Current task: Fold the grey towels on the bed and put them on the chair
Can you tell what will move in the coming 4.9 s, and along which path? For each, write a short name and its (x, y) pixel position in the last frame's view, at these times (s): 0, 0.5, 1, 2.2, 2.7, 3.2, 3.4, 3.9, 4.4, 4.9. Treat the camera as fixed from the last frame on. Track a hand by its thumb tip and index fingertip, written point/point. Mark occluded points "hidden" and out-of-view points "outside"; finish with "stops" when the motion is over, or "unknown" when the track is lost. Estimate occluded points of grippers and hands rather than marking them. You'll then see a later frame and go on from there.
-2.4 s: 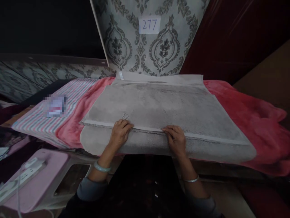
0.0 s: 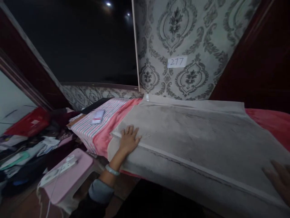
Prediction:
grey towel: (193, 138) (193, 138) (193, 138) (193, 138) (185, 137) (186, 136) (186, 138) (191, 138) (194, 138) (188, 137)
left hand: (141, 137)/(138, 129) (149, 120)/(148, 115) (160, 118)/(159, 112) (131, 118)/(130, 115) (124, 121)/(123, 121) (129, 115)/(128, 116) (149, 116)/(149, 116) (165, 137)/(169, 134) (185, 145)/(190, 140) (151, 123)/(152, 119)

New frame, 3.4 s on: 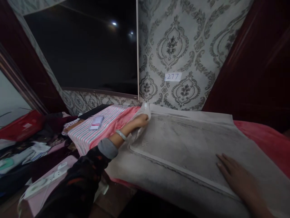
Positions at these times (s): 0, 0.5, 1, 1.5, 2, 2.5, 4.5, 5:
grey towel: (182, 147) (188, 148) (190, 148) (185, 146) (187, 148) (189, 149) (194, 148) (195, 148)
left hand: (147, 124)/(148, 124) (163, 145)/(167, 142) (182, 154)/(186, 149) (150, 131)/(150, 127) (152, 137)/(153, 131) (152, 137)/(154, 133) (146, 158)/(158, 147) (146, 157)/(158, 149)
right hand: (218, 165)/(216, 156) (219, 163)/(216, 155) (219, 163)/(216, 155) (189, 141)/(189, 135) (186, 136)/(182, 129) (185, 137)/(186, 132) (189, 134)/(188, 128) (191, 135)/(188, 129)

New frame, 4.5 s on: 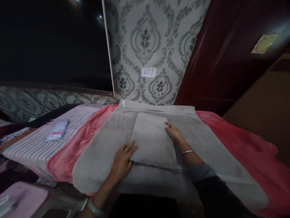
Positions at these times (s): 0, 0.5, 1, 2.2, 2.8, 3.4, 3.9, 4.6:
left hand: (126, 162)/(138, 147) (126, 161)/(138, 149) (128, 160)/(137, 149) (157, 122)/(158, 118) (158, 160)/(164, 149) (157, 165)/(166, 154) (151, 149)/(154, 148) (147, 164)/(156, 151)

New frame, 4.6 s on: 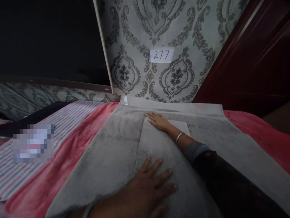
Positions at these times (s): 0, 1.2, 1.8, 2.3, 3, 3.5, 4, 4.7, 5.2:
grey towel: (190, 160) (190, 160) (189, 164) (193, 169) (203, 186) (180, 163) (179, 162) (190, 173) (186, 166)
left hand: (166, 213)/(180, 188) (147, 154)/(149, 148) (145, 149)/(146, 148) (146, 149)/(147, 149) (142, 149)/(145, 148) (140, 148)/(143, 146) (140, 147)/(143, 146) (148, 167)/(159, 158) (155, 173)/(170, 173)
right hand: (148, 120)/(145, 115) (228, 132)/(228, 126) (242, 133)/(238, 129) unknown

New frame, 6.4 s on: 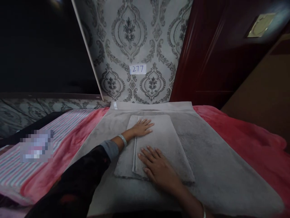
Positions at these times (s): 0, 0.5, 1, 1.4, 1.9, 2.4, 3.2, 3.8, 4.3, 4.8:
left hand: (152, 131)/(153, 124) (152, 123)/(154, 118) (166, 126)/(169, 122) (163, 121)/(165, 117) (151, 129)/(153, 123) (153, 147)/(154, 137) (145, 176)/(148, 161) (140, 174)/(145, 161) (145, 177)/(145, 161) (143, 175)/(147, 163)
right hand: (145, 169)/(138, 156) (151, 160)/(143, 148) (153, 156)/(146, 144) (154, 155)/(147, 144) (151, 162)/(144, 150) (154, 183)/(146, 168) (139, 125)/(137, 120) (143, 119)/(142, 117) (142, 118)/(142, 118) (137, 121)/(137, 116)

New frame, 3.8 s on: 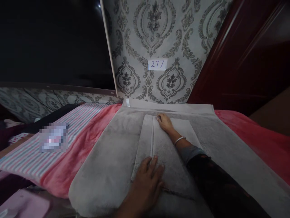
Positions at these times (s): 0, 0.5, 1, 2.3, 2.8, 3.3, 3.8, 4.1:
left hand: (158, 181)/(163, 167) (162, 183)/(163, 167) (160, 181)/(166, 169) (168, 144)/(169, 135) (188, 139)/(190, 131) (188, 126)/(188, 121) (168, 140)/(170, 130) (158, 152)/(163, 144)
right hand: (158, 119)/(156, 117) (156, 117)/(155, 117) (151, 121)/(150, 115) (162, 163)/(159, 149) (183, 165)/(177, 151) (182, 170)/(177, 152) (184, 169)/(177, 154) (187, 170)/(179, 155)

